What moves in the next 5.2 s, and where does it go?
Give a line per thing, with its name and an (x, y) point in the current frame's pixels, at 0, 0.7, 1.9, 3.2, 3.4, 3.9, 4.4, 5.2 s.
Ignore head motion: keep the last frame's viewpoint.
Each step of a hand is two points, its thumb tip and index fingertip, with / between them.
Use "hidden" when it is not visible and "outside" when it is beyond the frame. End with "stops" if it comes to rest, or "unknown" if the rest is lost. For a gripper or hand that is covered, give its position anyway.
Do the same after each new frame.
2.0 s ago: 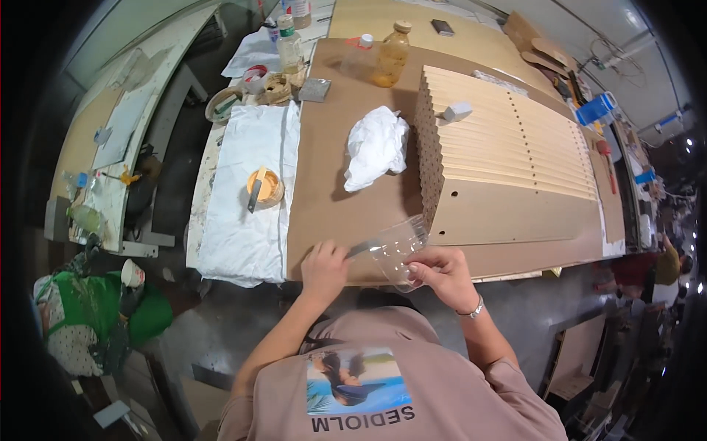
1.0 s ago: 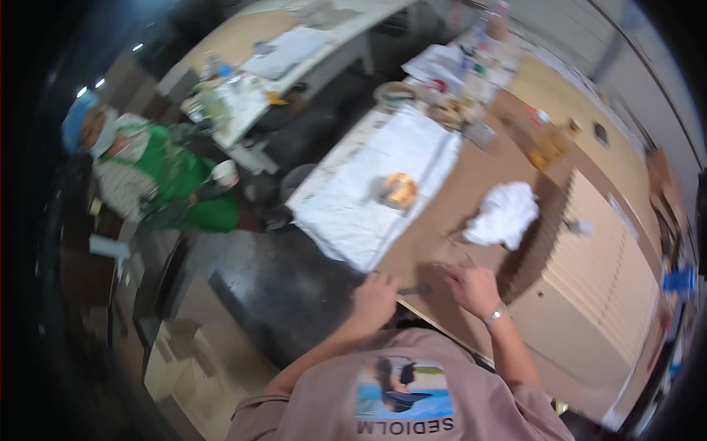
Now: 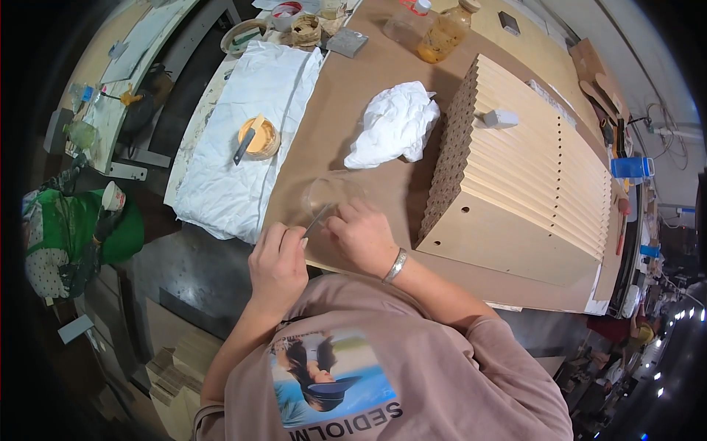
right hand: (335, 232)/(335, 228) (335, 238)/(333, 230) (331, 238)/(328, 231) (324, 237)/(326, 232) (320, 239)/(322, 234) (317, 237)/(319, 233) (317, 240)/(319, 236) (324, 237)/(327, 234)

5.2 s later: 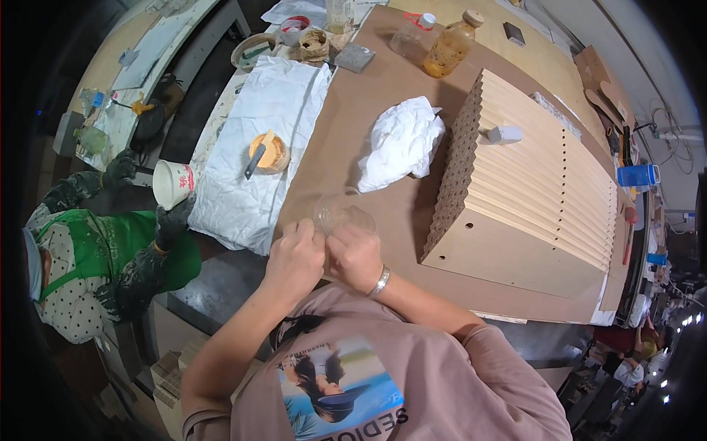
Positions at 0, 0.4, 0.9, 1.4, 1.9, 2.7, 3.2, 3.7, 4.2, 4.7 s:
clear plastic piece: (340, 212) (339, 213) (343, 205) (342, 211) (335, 208) (331, 213) (337, 215) (374, 202) (370, 212) (468, 161)
thin metal blade: hidden hidden (321, 229) (325, 223) (328, 218) hidden hidden (357, 248) hidden hidden
crumpled white rag: (402, 141) (402, 141) (402, 141) (402, 141) (402, 141) (402, 141) (402, 141) (402, 141) (389, 164) (387, 167)
left hand: (313, 251)/(313, 244) (309, 256)/(311, 246) (309, 256)/(310, 242) (321, 249)/(320, 238) (321, 246)/(322, 240) (322, 262)/(323, 259) (331, 260)/(332, 256) (344, 263)/(342, 249) (349, 245)/(341, 232) (363, 257)/(368, 247)
right hand: (334, 252)/(337, 249) (336, 246)/(339, 242) (345, 237)/(347, 234) (339, 252)/(341, 249) (343, 250)/(345, 248) (356, 246)/(355, 246) (370, 233)/(366, 236) (390, 212)/(398, 212) (390, 245)/(397, 239) (521, 164)/(522, 158)

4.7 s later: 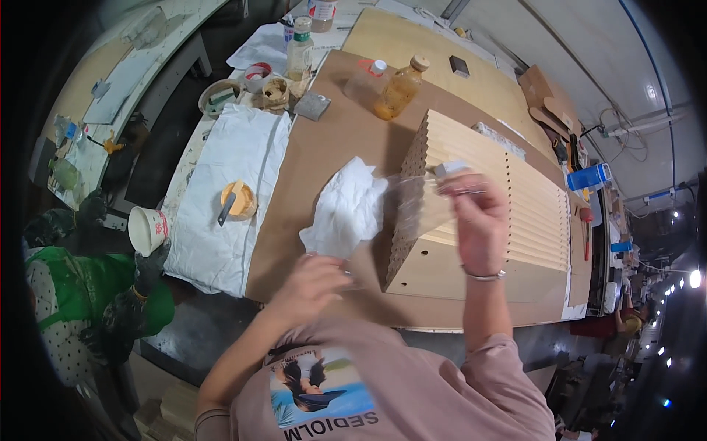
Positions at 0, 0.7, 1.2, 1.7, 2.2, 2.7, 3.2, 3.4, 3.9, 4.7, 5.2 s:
clear plastic piece: (418, 202) (273, 241) (261, 258) (237, 289) (261, 287) (256, 325) (232, 304) (223, 279) (192, 218) (213, 226) (224, 249)
left hand: (334, 291)/(338, 282) (248, 242)/(252, 234) (255, 267)/(251, 254) (258, 308)/(230, 283) (228, 285)/(242, 286) (243, 310)/(248, 322) (221, 301)/(228, 305) (199, 291)/(204, 286) (189, 237)/(184, 236) (217, 257)/(209, 251) (223, 272)/(215, 264)
right hand: (462, 198)/(462, 194) (303, 254)/(301, 230) (292, 255)/(283, 227) (277, 283)/(265, 261) (294, 277)/(279, 260) (285, 319)/(267, 308) (262, 296)/(248, 289) (253, 256)/(248, 245) (273, 233)/(275, 203) (285, 230)/(285, 205) (284, 232)/(285, 208)

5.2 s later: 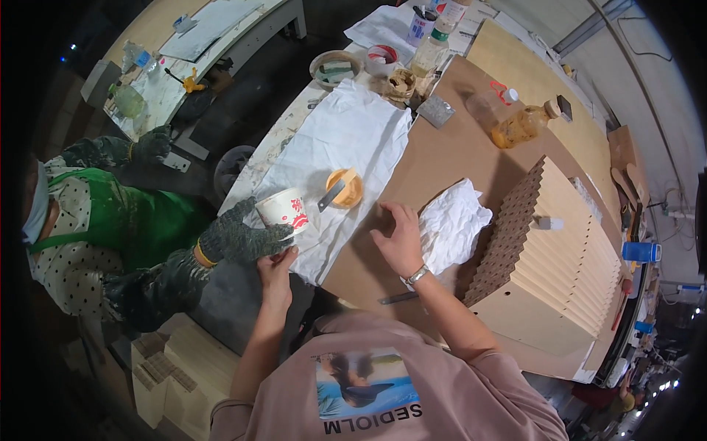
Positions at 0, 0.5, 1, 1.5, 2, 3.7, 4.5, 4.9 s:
clear plastic piece: (306, 229) (309, 231) (308, 230) (310, 228) (310, 229) (292, 211) stops
cup of orange putty: (344, 189) (344, 189) (344, 189) (344, 189) (344, 189) (344, 188) (361, 162) (370, 114)
putty-tipped metal spatula: (334, 193) (334, 193) (334, 193) (334, 193) (334, 193) (334, 193) (348, 163) (357, 113)
left hand: (296, 251)/(289, 240) (291, 243)/(287, 238) (292, 241)/(291, 240) (291, 241)/(290, 241) (291, 240)/(290, 240) (313, 264)/(305, 250) (355, 263)/(345, 231) (356, 262)/(345, 232)
right hand: (378, 231)/(386, 206) (379, 231)/(386, 207) (379, 232)/(387, 209) (379, 232)/(387, 209) (380, 233)/(387, 209) (344, 211)/(360, 174) (355, 184)/(370, 153) (363, 135)/(379, 111)

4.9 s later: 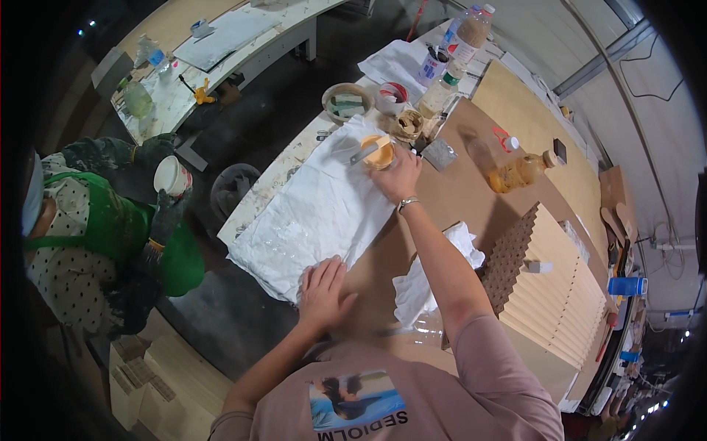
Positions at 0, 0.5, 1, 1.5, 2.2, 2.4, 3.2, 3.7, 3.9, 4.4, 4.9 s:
clear plastic piece: (304, 240) (304, 240) (293, 253) (308, 231) (337, 227) (334, 214) (334, 204) (341, 205) (342, 199) (348, 196) (358, 194)
putty-tipped metal spatula: (366, 151) (368, 154) (366, 154) (366, 154) (366, 154) (366, 154) (371, 152) (349, 160) (344, 151) (368, 138) (374, 149)
left hand: (352, 295)/(343, 266) (337, 292)/(333, 267) (276, 266)/(280, 257) (305, 258)/(308, 250) (335, 256)/(337, 247) (317, 230)/(320, 221) (363, 163)/(362, 167) (329, 169)/(331, 172) (322, 161)/(324, 162) (351, 138)/(353, 135) (367, 143)/(366, 143)
right hand: (368, 172)/(385, 149) (372, 179)/(389, 160) (302, 265)/(300, 263) (319, 263)/(318, 256) (358, 231)/(345, 242) (354, 231)/(342, 238) (352, 243)/(347, 242) (342, 234)/(340, 233) (340, 231)/(339, 231) (354, 232)/(350, 231) (354, 234)/(354, 230)

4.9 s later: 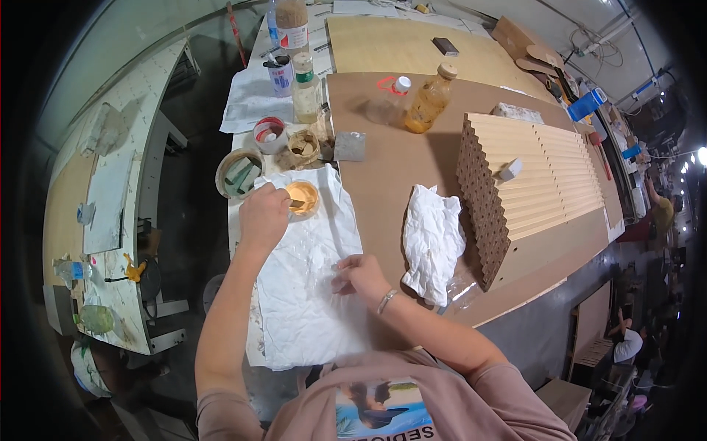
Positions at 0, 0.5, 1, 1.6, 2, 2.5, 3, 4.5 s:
putty-tipped metal spatula: (295, 203) (292, 200) (289, 197) (283, 200) (293, 238) (299, 259) (307, 262) (315, 267)
left hand: (285, 199)/(284, 199) (279, 197)/(278, 197) (277, 192)/(275, 191) (268, 205)/(268, 206) (273, 241)/(274, 241) (282, 260)/(280, 260) (295, 267)/(293, 265) (304, 282)/(302, 279)

